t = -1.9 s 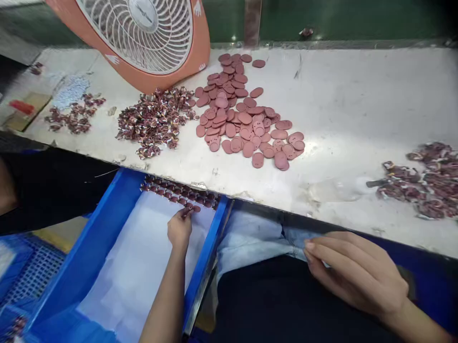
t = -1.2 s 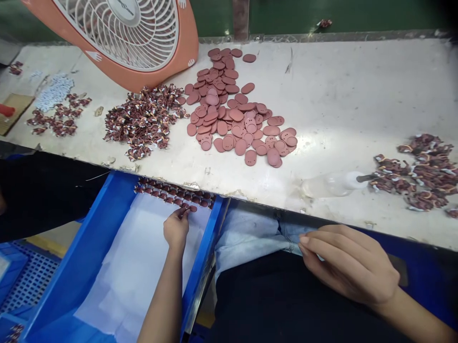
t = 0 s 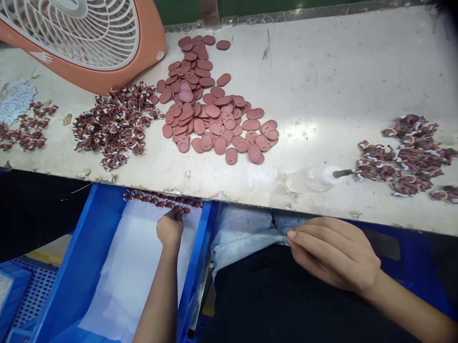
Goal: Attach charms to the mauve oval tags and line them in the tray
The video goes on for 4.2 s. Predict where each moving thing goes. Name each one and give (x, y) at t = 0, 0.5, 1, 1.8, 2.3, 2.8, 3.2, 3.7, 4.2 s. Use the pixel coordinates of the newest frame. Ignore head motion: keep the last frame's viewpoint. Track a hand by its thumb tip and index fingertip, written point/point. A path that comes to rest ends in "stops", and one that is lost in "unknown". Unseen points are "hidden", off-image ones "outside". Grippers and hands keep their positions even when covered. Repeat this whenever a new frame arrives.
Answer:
clear glue bottle with needle tip: (313, 178) (313, 178) (313, 178) (313, 178) (313, 178) (307, 176) (345, 231) (370, 272) (383, 193)
mauve oval tag: hidden hidden hidden hidden hidden hidden (274, 215) (311, 263) (337, 177)
right hand: (291, 235)/(292, 240) (295, 237)/(296, 242) (293, 238)/(293, 241) (293, 239)/(291, 241) (300, 236)/(300, 242) (287, 186)/(303, 155) (306, 231)/(318, 227) (316, 269)/(334, 278) (317, 192)/(360, 182)

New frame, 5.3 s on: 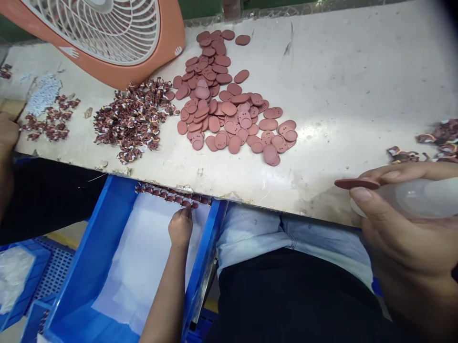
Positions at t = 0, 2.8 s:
clear glue bottle with needle tip: (422, 198) (356, 154)
mauve oval tag: (356, 183) (304, 169)
right hand: (339, 193)/(383, 183) (386, 189)/(391, 179)

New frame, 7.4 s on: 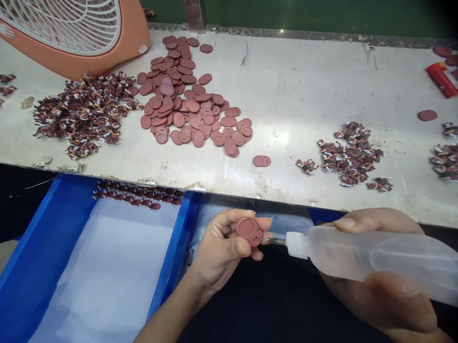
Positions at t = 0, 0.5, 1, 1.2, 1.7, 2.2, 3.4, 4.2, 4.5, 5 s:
clear glue bottle with needle tip: hidden hidden (391, 221) (358, 120) (298, 121) stops
mauve oval tag: (250, 232) (249, 231) (240, 227) (226, 223) (232, 219) (255, 227) (255, 238) (248, 232) (247, 231) (251, 229)
small brown and white charm: (308, 166) (308, 166) (308, 166) (308, 166) (311, 164) (310, 186) (262, 238) (254, 233) stops
left hand: (250, 244)/(249, 218) (250, 244)/(249, 218) (238, 238)/(239, 215) (222, 228)/(224, 209) (230, 220)/(228, 205) (254, 227)/(256, 216) (252, 235)/(257, 232) (246, 229)/(251, 229) (245, 231)/(249, 229) (250, 228)/(252, 225)

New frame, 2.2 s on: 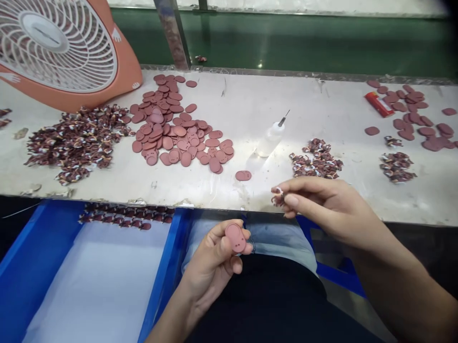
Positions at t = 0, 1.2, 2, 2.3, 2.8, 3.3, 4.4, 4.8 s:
mauve oval tag: (235, 237) (236, 247) (230, 242) (229, 242) (233, 240) (230, 244) (221, 242) (221, 242)
small brown and white charm: (279, 197) (244, 245) (238, 242) (237, 243) (240, 242) (239, 248) (233, 242) (232, 240)
left hand: (233, 237)/(238, 227) (231, 244)/(239, 243) (226, 239)/(234, 240) (226, 241)/(232, 240) (230, 238)/(235, 236) (227, 243)/(233, 238) (209, 243)/(226, 241) (208, 242)/(229, 243)
right hand: (281, 198)/(272, 195) (250, 245)/(241, 250) (246, 242)/(235, 243) (242, 243)/(235, 247) (244, 242)/(235, 244) (242, 249)/(235, 252) (233, 258)/(220, 240) (236, 254)/(222, 243)

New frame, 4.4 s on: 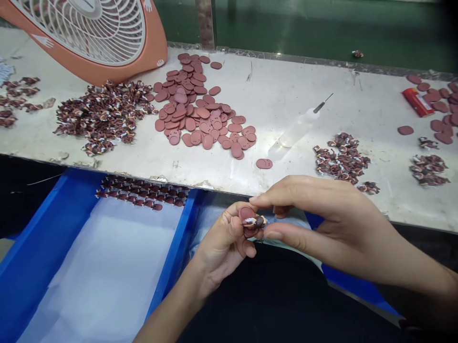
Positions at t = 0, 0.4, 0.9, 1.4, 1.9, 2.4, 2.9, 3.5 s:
mauve oval tag: (248, 219) (250, 219) (252, 214) (239, 185) (199, 195) (161, 215) (165, 210) hidden
small brown and white charm: (255, 223) (256, 221) (257, 216) (234, 198) (190, 206) (154, 215) (156, 211) hidden
left hand: (239, 217)/(251, 220) (241, 215)/(254, 222) (247, 211)/(253, 214) (237, 209)/(227, 203) (188, 205)/(191, 207) (161, 213)/(157, 214) (165, 210)/(160, 211) (225, 193)/(220, 176)
right hand: (267, 232)/(254, 214) (268, 229)/(255, 217) (264, 219)/(254, 220) (248, 203)/(243, 197) (222, 220)/(214, 224) (257, 212)/(253, 218) (265, 206)/(262, 205) (285, 146)/(316, 113)

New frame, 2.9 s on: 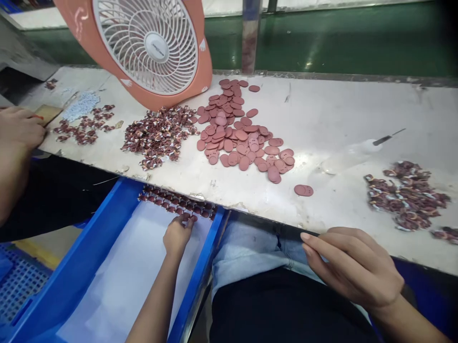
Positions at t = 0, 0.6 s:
left hand: (192, 218)/(187, 218) (261, 217)/(260, 202)
right hand: (306, 238)/(305, 238) (329, 172)/(371, 138)

